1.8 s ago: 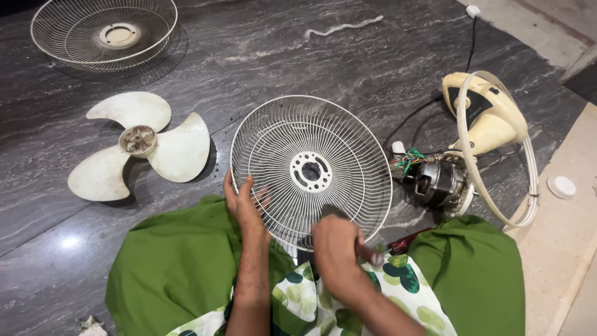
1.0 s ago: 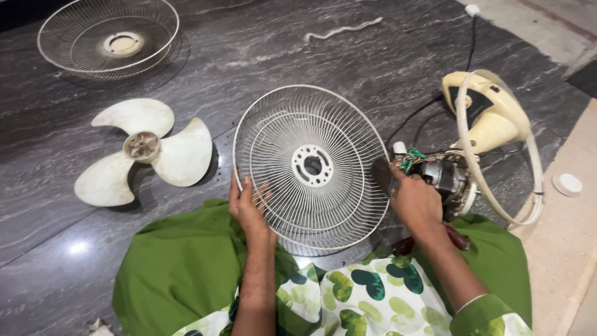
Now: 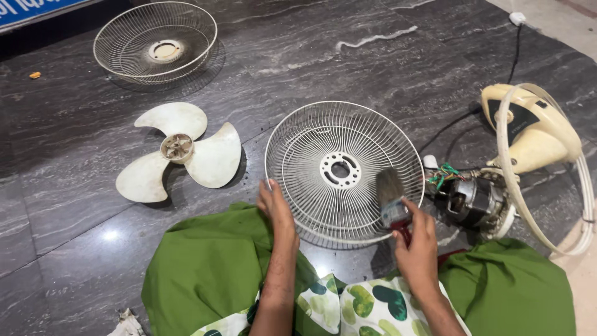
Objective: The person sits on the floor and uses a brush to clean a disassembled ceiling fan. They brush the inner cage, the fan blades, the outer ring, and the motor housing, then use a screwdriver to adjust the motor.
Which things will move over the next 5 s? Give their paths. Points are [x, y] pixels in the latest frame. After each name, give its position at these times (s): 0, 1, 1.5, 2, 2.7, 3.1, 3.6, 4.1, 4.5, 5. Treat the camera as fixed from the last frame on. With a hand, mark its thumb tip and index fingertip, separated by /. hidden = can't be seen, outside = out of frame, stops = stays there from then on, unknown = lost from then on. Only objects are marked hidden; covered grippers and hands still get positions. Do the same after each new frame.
paintbrush with dark red handle: [397, 215] [389, 246] [395, 239] [419, 252] [448, 242] [468, 254] [440, 249] [356, 249] [381, 246] [353, 214]
white wire fan cage with perforated hub: [341, 171] [321, 169] stops
cream three-blade fan propeller: [177, 147] [179, 173] [159, 157] [252, 156] [329, 193] [330, 195] [346, 202] [357, 206] [363, 208] [357, 197]
left hand: [270, 178]/[258, 180] [233, 177]/[193, 145] [147, 171]/[133, 164] [166, 227]/[175, 207] [243, 201]/[260, 191] [244, 199]/[261, 191] [266, 191]/[282, 188] [270, 175]/[297, 176] [283, 180]/[306, 181] [278, 173]/[303, 176]
right hand: [396, 233]/[405, 199] [388, 262]/[393, 237] [389, 251]/[392, 233] [419, 261]/[433, 242] [447, 254]/[445, 232] [434, 245]/[445, 240] [412, 229]/[429, 206] [321, 244]/[320, 219] [349, 255]/[345, 233] [328, 213]/[329, 191]

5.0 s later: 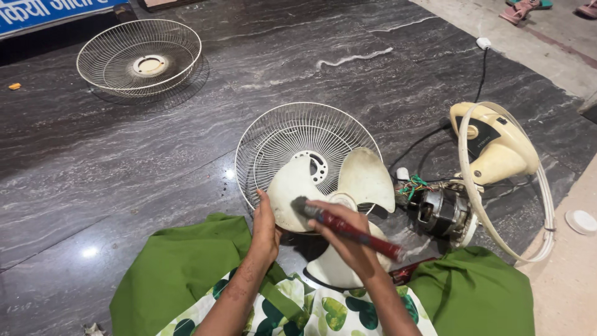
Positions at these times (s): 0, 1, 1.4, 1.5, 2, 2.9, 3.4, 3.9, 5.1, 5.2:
paintbrush with dark red handle: [336, 224] [345, 219] [321, 255] [321, 263] [309, 265] [354, 274] [417, 268] [425, 298] [416, 283] [416, 283]
white wire fan cage with perforated hub: [309, 167] [309, 167] [309, 167] [309, 167] [309, 167] [309, 167] [309, 167] [334, 276] [490, 238] [523, 238]
cream three-blade fan propeller: [340, 207] [328, 208] [322, 218] [322, 222] [316, 220] [301, 193] [312, 202] [325, 229] [499, 220] [535, 231]
left hand: [258, 183]/[285, 186] [259, 178]/[278, 182] [265, 192]/[274, 192] [268, 196]/[276, 194] [259, 191]/[269, 190] [256, 208]/[240, 204] [273, 233]/[243, 233] [293, 274]/[266, 250] [316, 247]/[309, 219] [321, 251]/[314, 222]
right hand: [310, 223]/[311, 200] [319, 214]/[324, 192] [289, 257]/[284, 236] [291, 267]/[283, 245] [296, 283]/[309, 272] [336, 274]/[345, 267] [396, 249]/[402, 242] [402, 277]/[420, 273] [539, 285]/[520, 257] [569, 283]/[547, 254]

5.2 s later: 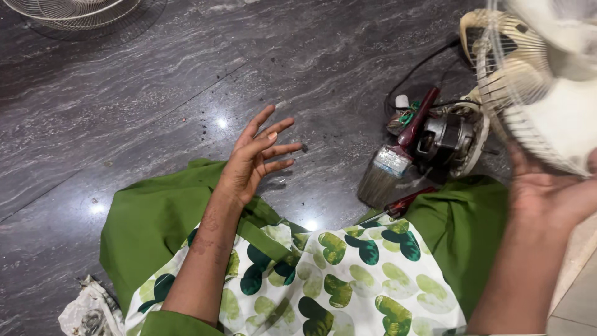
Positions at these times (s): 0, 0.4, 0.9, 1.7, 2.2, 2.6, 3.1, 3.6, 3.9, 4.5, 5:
paintbrush with dark red handle: [399, 152] [399, 152] [399, 152] [399, 152] [399, 152] [399, 152] [399, 152] [392, 165] [390, 171] [372, 155] [375, 156]
white wire fan cage with perforated hub: [546, 84] [589, 126] [550, 182] stops
cream three-blade fan propeller: [569, 61] [569, 105] [569, 185] stops
white plastic fan rim ring: [499, 82] [499, 82] [538, 77] [556, 181] [588, 122] [448, 118] [301, 112] [259, 107] [266, 110] [266, 77] [280, 117]
left hand: [274, 135]/[270, 107] [284, 139]/[279, 110] [279, 139]/[276, 111] [270, 143]/[268, 115] [272, 147]/[270, 118] [268, 140]/[266, 117] [245, 141]/[246, 140] [246, 159]/[236, 148] [252, 162]/[241, 150] [236, 116]/[221, 95] [240, 163]/[220, 145]
right hand: [594, 147]/[567, 120] outside/[575, 136] [483, 135]/[513, 129] outside outside unknown

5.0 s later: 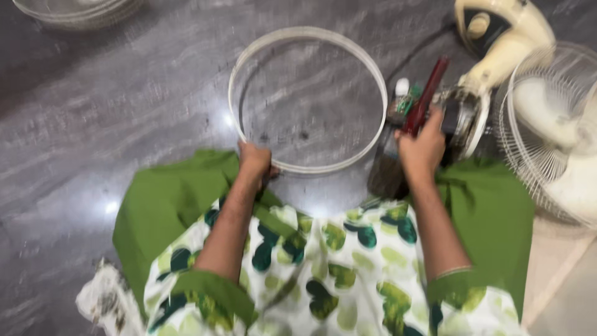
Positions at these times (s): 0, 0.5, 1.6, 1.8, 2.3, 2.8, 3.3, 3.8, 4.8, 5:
paintbrush with dark red handle: [410, 131] [372, 159] [358, 190] [364, 187] [388, 157] [390, 156] [378, 176] [391, 179] [373, 175] [372, 182]
white plastic fan rim ring: [308, 100] [305, 122] [307, 150] [301, 149] [309, 127] [312, 124] [320, 152] stops
left hand: [272, 144]/[250, 128] [275, 168]/[235, 146] [282, 191]/[247, 171] [279, 191]/[263, 179] [280, 165]/[272, 159] [271, 150]/[264, 149] [320, 189]/[314, 164] [315, 192]/[330, 182] [310, 193]/[326, 182] [323, 194]/[336, 180]
right hand: [392, 126]/[429, 97] [361, 146]/[386, 118] [346, 168]/[370, 145] [346, 173]/[371, 153] [357, 155]/[380, 142] [366, 146]/[384, 137] [353, 164]/[381, 148] [364, 160]/[393, 145] [353, 166]/[367, 149] [349, 168]/[363, 152]

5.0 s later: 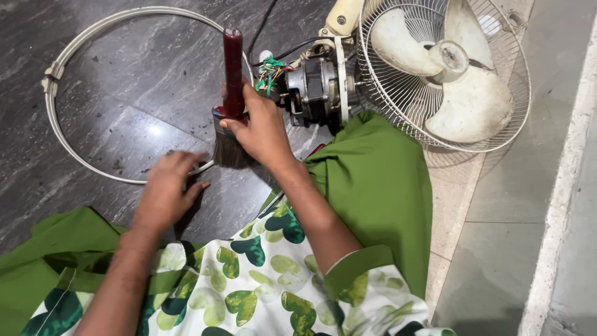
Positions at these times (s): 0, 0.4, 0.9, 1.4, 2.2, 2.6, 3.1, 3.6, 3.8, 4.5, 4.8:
paintbrush with dark red handle: [232, 110] [238, 108] [232, 88] [235, 90] [233, 81] [233, 77] [242, 70] [238, 70] [249, 72] [249, 64] [248, 74]
white plastic fan rim ring: [150, 95] [154, 94] [157, 93] [157, 91] [148, 86] [156, 81] [153, 75] [156, 77] [152, 81] [154, 77] [158, 80]
left hand: [199, 180]/[212, 147] [198, 180]/[208, 153] [202, 175]/[218, 146] [194, 170]/[214, 150] [200, 164]/[217, 139] [193, 169]/[211, 143] [187, 153]/[202, 137] [196, 154]/[208, 136] [197, 159]/[199, 134] [207, 148]/[220, 125] [204, 151]/[212, 128]
right hand: [216, 113]/[227, 69] [220, 110]/[228, 71] [235, 99]/[232, 62] [221, 99]/[226, 70] [215, 97]/[220, 74] [234, 92]/[226, 71] [223, 87]/[228, 68] [227, 78]/[228, 60] [228, 83]/[232, 62] [239, 72]/[237, 55] [235, 85]/[236, 66]

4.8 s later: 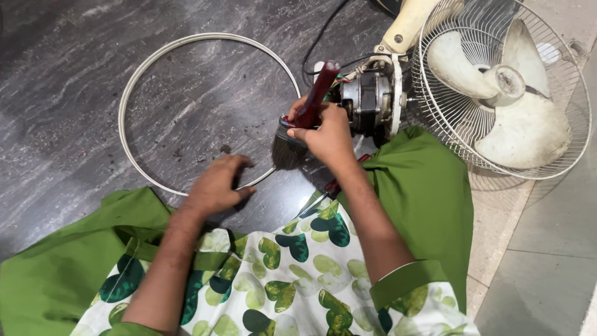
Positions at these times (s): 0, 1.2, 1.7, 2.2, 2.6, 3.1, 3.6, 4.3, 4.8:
paintbrush with dark red handle: [302, 119] [318, 108] [326, 104] [310, 117] [293, 119] [294, 117] [293, 119] [299, 117] [319, 101]
white plastic fan rim ring: [211, 115] [213, 104] [217, 106] [208, 111] [204, 108] [197, 110] [198, 110] [199, 106] [185, 88]
left hand: [246, 188]/[257, 165] [254, 176]/[272, 157] [246, 184]/[265, 167] [241, 185]/[259, 167] [240, 186]/[254, 165] [235, 186]/[253, 163] [241, 195]/[252, 161] [220, 190]/[243, 165] [191, 158]/[212, 135]
right hand: [287, 128]/[291, 110] [295, 113]/[302, 94] [299, 95]/[308, 78] [290, 112]/[299, 97] [265, 123]/[270, 105] [268, 117]/[276, 98] [269, 121]/[276, 101] [277, 109]/[281, 94] [295, 93]/[308, 79]

